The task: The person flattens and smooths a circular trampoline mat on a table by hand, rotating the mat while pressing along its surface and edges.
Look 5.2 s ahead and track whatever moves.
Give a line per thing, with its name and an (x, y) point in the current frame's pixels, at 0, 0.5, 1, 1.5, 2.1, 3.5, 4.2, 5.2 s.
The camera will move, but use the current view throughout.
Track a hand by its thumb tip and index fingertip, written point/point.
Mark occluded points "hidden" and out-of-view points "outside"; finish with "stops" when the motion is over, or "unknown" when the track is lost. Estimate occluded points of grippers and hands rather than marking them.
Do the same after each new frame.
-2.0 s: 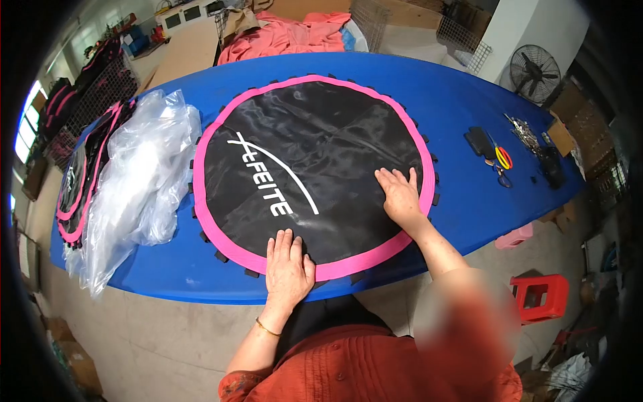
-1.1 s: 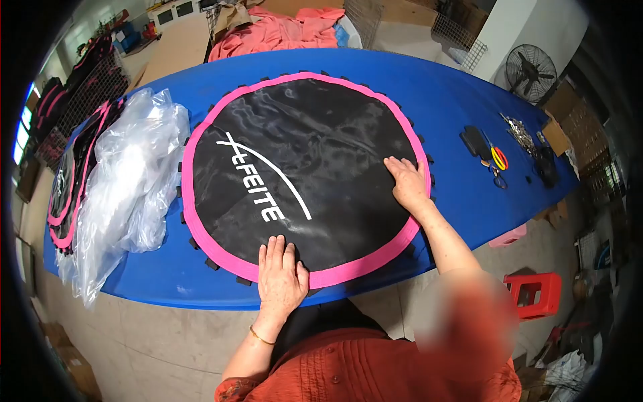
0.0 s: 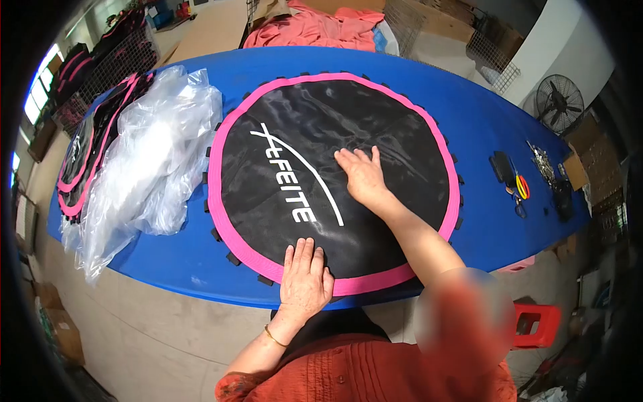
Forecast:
round black trampoline mat with pink trim: (335, 175) (331, 175) (334, 177) (334, 181) (314, 183) (298, 186) stops
left hand: (325, 270)/(319, 248) (324, 270)/(318, 248) (325, 271)/(319, 248) (325, 269)/(319, 248) (314, 273)/(310, 263) (260, 261)/(247, 252) stops
right hand: (355, 171)/(340, 151) (339, 167)/(323, 149) (340, 184)/(322, 166) (326, 193)/(306, 174) (299, 216)/(269, 200) (277, 249)/(249, 236) (282, 218)/(252, 202) (282, 238)/(252, 222)

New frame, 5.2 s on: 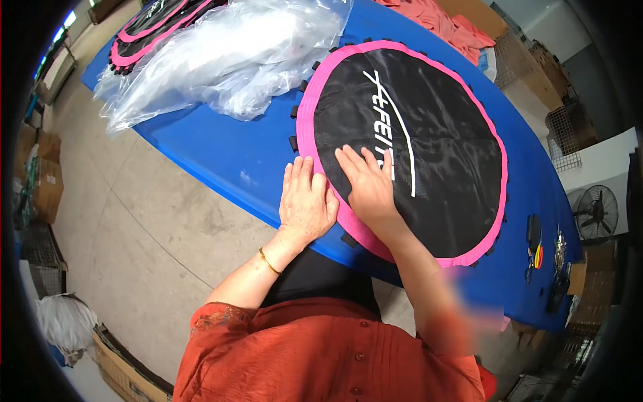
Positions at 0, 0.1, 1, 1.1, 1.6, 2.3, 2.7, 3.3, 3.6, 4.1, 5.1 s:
round black trampoline mat with pink trim: (407, 146) (409, 146) (431, 163) (434, 163) (442, 166) (440, 165) (437, 162) (434, 162) stops
right hand: (359, 180)/(340, 151) (354, 170)/(336, 140) (451, 247)/(451, 219) (453, 253)/(454, 225) (469, 239)/(478, 224) (475, 229)/(484, 215) (475, 231)/(483, 212) (476, 216)/(481, 192) (468, 184)/(470, 162) (444, 164)/(443, 141) (482, 223)/(485, 202)

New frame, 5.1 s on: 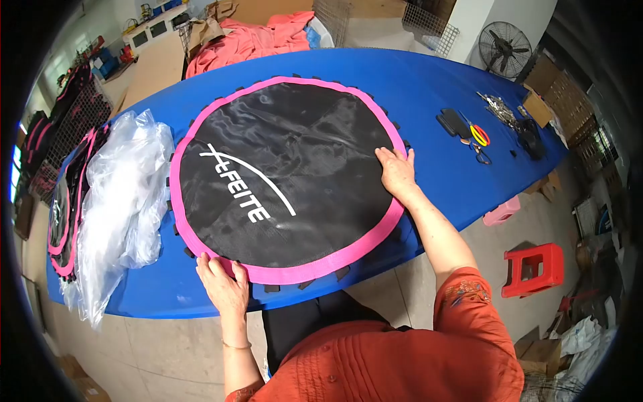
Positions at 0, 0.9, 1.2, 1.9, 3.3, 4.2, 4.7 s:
round black trampoline mat with pink trim: (287, 172) (286, 174) (285, 173) (274, 177) (259, 186) (265, 188) (272, 185)
right hand: (389, 169)/(376, 150) (370, 205)/(348, 186) (340, 194)/(315, 179) (284, 195)/(260, 185) (257, 238)/(225, 230) (279, 262)/(249, 257) (345, 254)/(311, 253)

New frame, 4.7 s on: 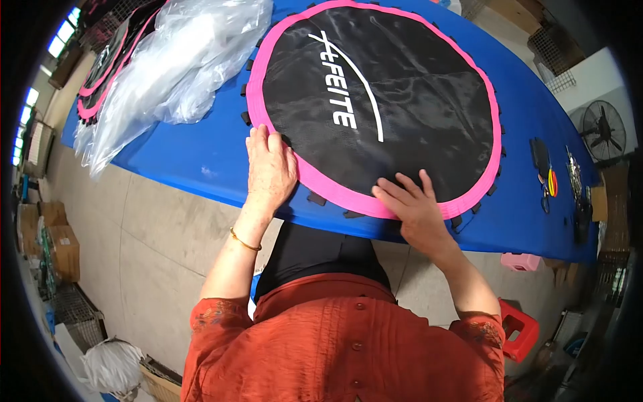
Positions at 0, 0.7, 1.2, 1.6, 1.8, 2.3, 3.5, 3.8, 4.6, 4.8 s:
round black trampoline mat with pink trim: (377, 100) (397, 105) (400, 106) (401, 107) (402, 107) (395, 103) (378, 101) (374, 107) (369, 125) (365, 128)
right hand: (407, 210)/(378, 190) (449, 196)/(433, 170) (471, 208)/(449, 188) (456, 208)/(432, 186) (451, 168)/(431, 140) (435, 143)/(415, 116) (397, 162)/(365, 140) (381, 178)/(348, 162) (401, 184)/(364, 172) (370, 176)/(330, 166)

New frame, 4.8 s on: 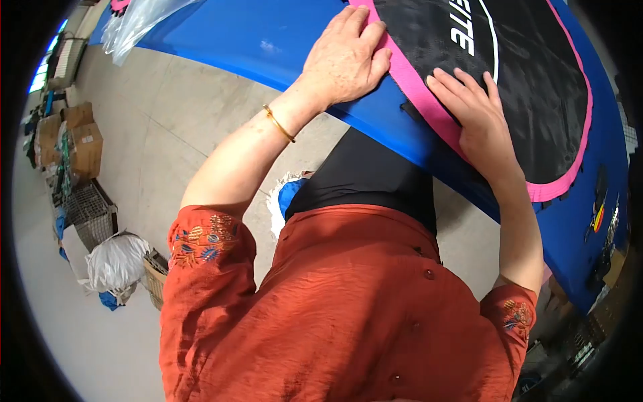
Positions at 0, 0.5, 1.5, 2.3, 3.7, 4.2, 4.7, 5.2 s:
round black trampoline mat with pink trim: (492, 58) (492, 32) (508, 31) (533, 70) (502, 46) (508, 48) (515, 54) (509, 40)
left hand: (385, 49)/(382, 17) (379, 44)/(348, 8) (362, 42)/(356, 20) (361, 163)/(363, 153) (375, 196)/(371, 192) (382, 209)/(380, 202) (387, 206)/(387, 196) (419, 179)/(419, 167)
right hand: (475, 112)/(436, 82) (476, 107)/(442, 74) (514, 152)/(500, 115) (531, 156)/(539, 144) (566, 132)/(573, 124) (555, 149)/(564, 136) (557, 170)/(565, 158) (559, 154)/(566, 139)

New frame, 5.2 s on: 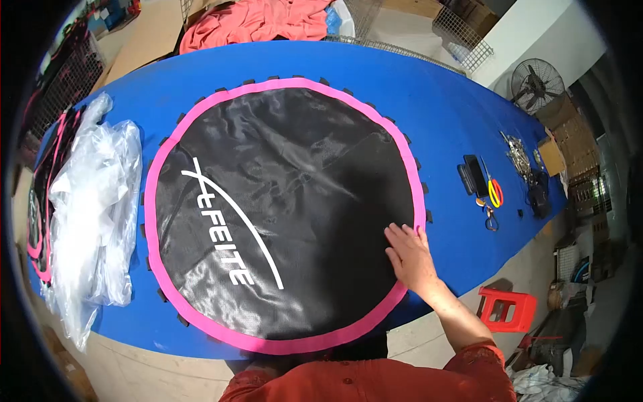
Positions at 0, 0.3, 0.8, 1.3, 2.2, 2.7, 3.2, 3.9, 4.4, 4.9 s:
round black trampoline mat with pink trim: (283, 204) (284, 214) (298, 243) (293, 251) (276, 248) (271, 249) (263, 251) (259, 256) (254, 254) (252, 259)
left hand: (320, 324)/(315, 314) (314, 315)/(308, 304) (292, 370)/(292, 367) (276, 338)/(273, 328) (271, 328)/(235, 318) (269, 330)/(239, 322) (256, 331)/(229, 324) unknown
right hand: (388, 251)/(388, 231) (377, 274)/(374, 254) (367, 301)/(368, 283) (373, 314)/(375, 293) (324, 344)/(312, 327) (317, 343)/(303, 328) (301, 343)/(286, 327) (267, 319)/(253, 299) (254, 306)/(243, 287) (239, 316)/(225, 299)

